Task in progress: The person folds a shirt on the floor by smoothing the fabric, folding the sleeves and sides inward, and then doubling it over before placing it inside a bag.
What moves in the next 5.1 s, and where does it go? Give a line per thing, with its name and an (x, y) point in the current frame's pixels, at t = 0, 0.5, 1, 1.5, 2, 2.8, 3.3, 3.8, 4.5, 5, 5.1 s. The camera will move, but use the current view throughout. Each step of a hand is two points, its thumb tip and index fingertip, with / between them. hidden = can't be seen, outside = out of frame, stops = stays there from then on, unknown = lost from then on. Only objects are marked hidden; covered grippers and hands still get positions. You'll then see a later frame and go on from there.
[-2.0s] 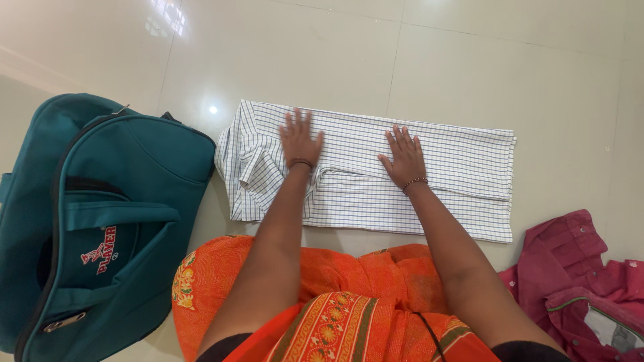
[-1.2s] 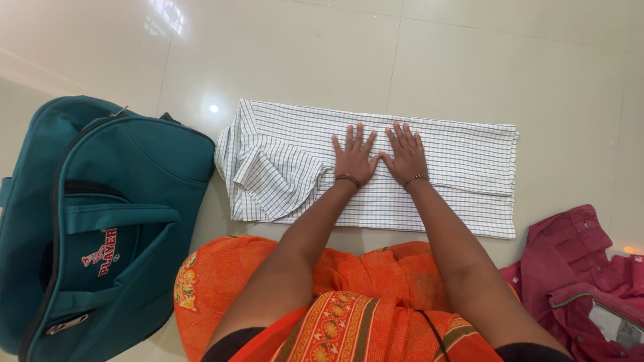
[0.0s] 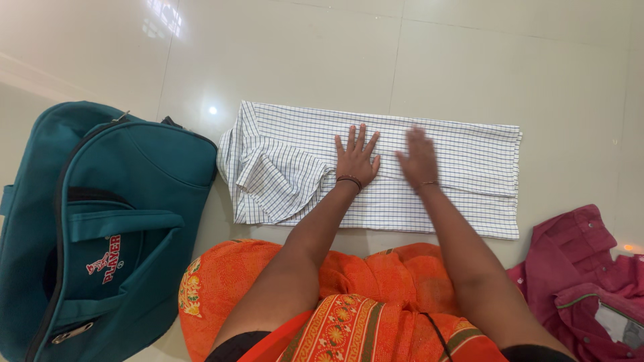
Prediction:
white checked shirt: (384, 171) (384, 171) (380, 206) (395, 216) (391, 211) (405, 205) (402, 206) (397, 214) (406, 197) stops
left hand: (379, 157)/(377, 132) (377, 156)/(375, 132) (363, 174)/(365, 148) (287, 175)/(280, 154) (268, 166)/(268, 156) (278, 178)/(266, 143) (274, 178)/(259, 147) (259, 201)/(258, 164) (276, 136)/(269, 139) (286, 151)/(276, 145) (280, 145)/(272, 143)
right hand: (397, 153)/(410, 131) (475, 153)/(493, 143) (451, 184)/(454, 175) (386, 183)/(384, 174) (321, 223)/(317, 203) (321, 216)/(316, 209) (318, 220)/(319, 216) (310, 216)/(308, 212) (340, 168)/(344, 151) (339, 178)/(340, 157) (344, 170)/(346, 147)

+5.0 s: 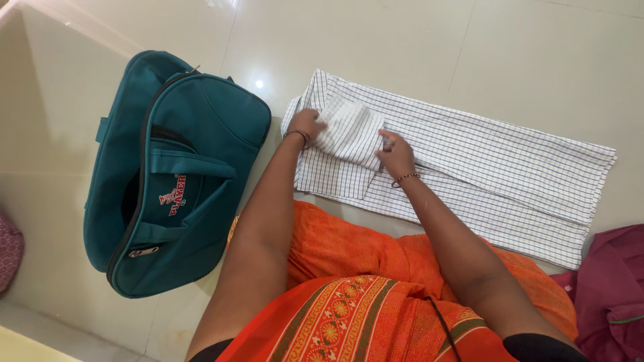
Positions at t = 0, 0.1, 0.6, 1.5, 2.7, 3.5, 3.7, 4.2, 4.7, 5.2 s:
white checked shirt: (449, 169) (449, 170) (450, 172) (449, 159) (443, 146) (430, 141) (423, 139) (421, 139) (416, 136) (405, 128)
left hand: (327, 125)/(318, 119) (322, 119)/(314, 117) (317, 120)/(309, 119) (365, 145)/(362, 106) (371, 135)/(370, 108) (364, 135)/(365, 109) (360, 132)/(362, 106) (360, 131)/(361, 107) (409, 145)/(413, 118) (419, 166)/(429, 145)
right hand: (376, 156)/(379, 136) (381, 148)/(386, 126) (377, 154)/(381, 134) (368, 146)/(374, 122) (385, 147)/(402, 116) (581, 182)/(601, 184) (562, 175)/(584, 180) (554, 177)/(568, 183) (546, 165)/(550, 169) (541, 158)/(553, 154)

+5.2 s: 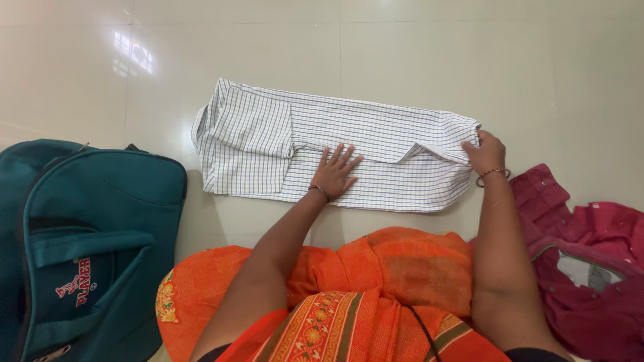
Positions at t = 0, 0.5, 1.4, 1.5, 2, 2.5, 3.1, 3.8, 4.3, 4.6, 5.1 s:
white checked shirt: (337, 143) (336, 151) (311, 149) (310, 147) (310, 150) (310, 149) (308, 147) (305, 148) (312, 151) stops
left hand: (357, 177)/(362, 155) (420, 188)/(421, 163) (383, 149)/(388, 147) (382, 146)/(387, 146) (378, 146)/(377, 139) (364, 158)/(345, 129) (388, 192)/(390, 165) (380, 181)/(380, 157) (385, 184)/(385, 159) (385, 184)/(388, 160) (385, 185)/(382, 160)
right hand: (462, 145)/(471, 139) (465, 157)/(467, 156) (407, 189)/(414, 168) (395, 204)/(394, 183) (411, 171)/(410, 158) (397, 166)/(400, 142) (395, 177)/(393, 148) (390, 165)/(395, 144) (379, 152)/(380, 129) (385, 136)/(387, 113) (364, 139)/(381, 112)

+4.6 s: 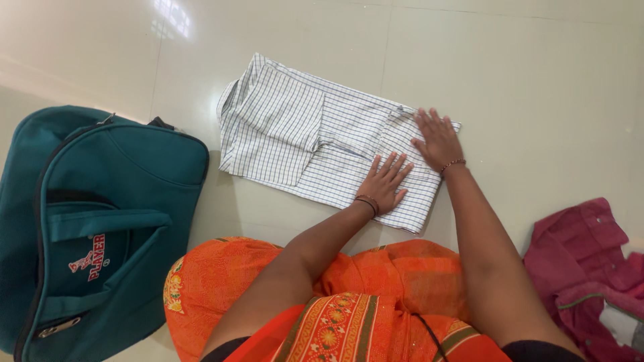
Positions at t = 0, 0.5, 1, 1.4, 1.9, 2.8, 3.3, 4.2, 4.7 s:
left hand: (406, 189)/(411, 164) (406, 190)/(405, 164) (406, 188)/(411, 162) (404, 186)/(408, 160) (403, 183)/(407, 157) (409, 192)/(408, 164) (405, 200)/(409, 172) (396, 194)/(399, 171) (381, 164)/(371, 142)
right hand: (411, 140)/(415, 116) (388, 140)/(409, 114) (392, 128)/(404, 101) (413, 153)/(420, 127) (410, 165)/(423, 139) (410, 164)/(408, 147) (424, 151)/(435, 128) (396, 164)/(396, 145) (396, 165)/(397, 146)

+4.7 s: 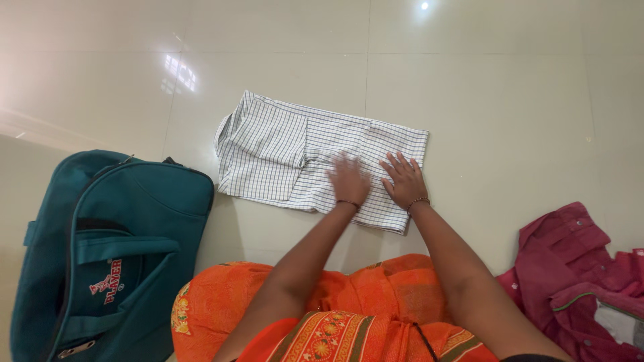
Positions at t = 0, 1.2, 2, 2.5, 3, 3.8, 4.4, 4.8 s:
white checked shirt: (320, 163) (315, 158) (341, 148) (351, 157) (379, 182) (384, 158) stops
left hand: (368, 180)/(357, 160) (383, 194)/(381, 169) (341, 218)/(340, 195) (331, 240)/(315, 207) (383, 268)/(383, 243) (346, 235)/(349, 209) (340, 215)/(320, 206) (343, 215)/(342, 209)
right hand: (383, 181)/(382, 163) (398, 146)/(408, 126) (444, 173)/(443, 157) (435, 192)/(434, 169) (390, 193)/(407, 172) (387, 167)/(395, 142) (425, 206)/(444, 195) (425, 220)/(430, 221)

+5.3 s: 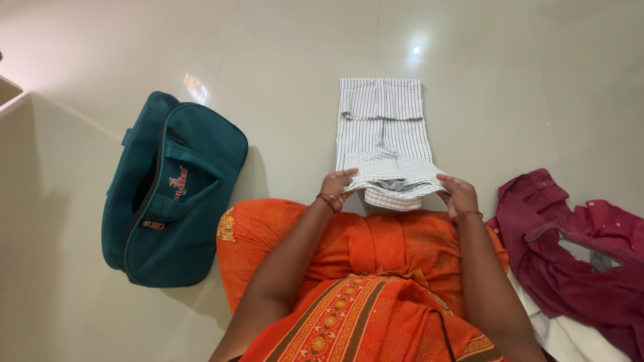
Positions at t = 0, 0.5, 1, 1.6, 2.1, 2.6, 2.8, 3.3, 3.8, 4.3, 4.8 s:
white checked shirt: (385, 146) (378, 167) (374, 168) (371, 166) (371, 173) (372, 166) stops
left hand: (351, 180)/(357, 170) (339, 188)/(349, 187) (338, 154)/(335, 151) (336, 149)/(333, 146) (336, 157)/(331, 160) (331, 140)/(320, 132) (329, 148)/(320, 132) stops
right hand: (444, 183)/(439, 177) (440, 197)/(430, 183) (411, 162)/(411, 159) (405, 151)/(410, 147) (406, 159)/(408, 157) (411, 144)/(421, 134) (410, 151)/(421, 131) (427, 144)/(429, 148) (412, 154)/(415, 155) (415, 157)/(421, 160) (416, 153)/(416, 153)

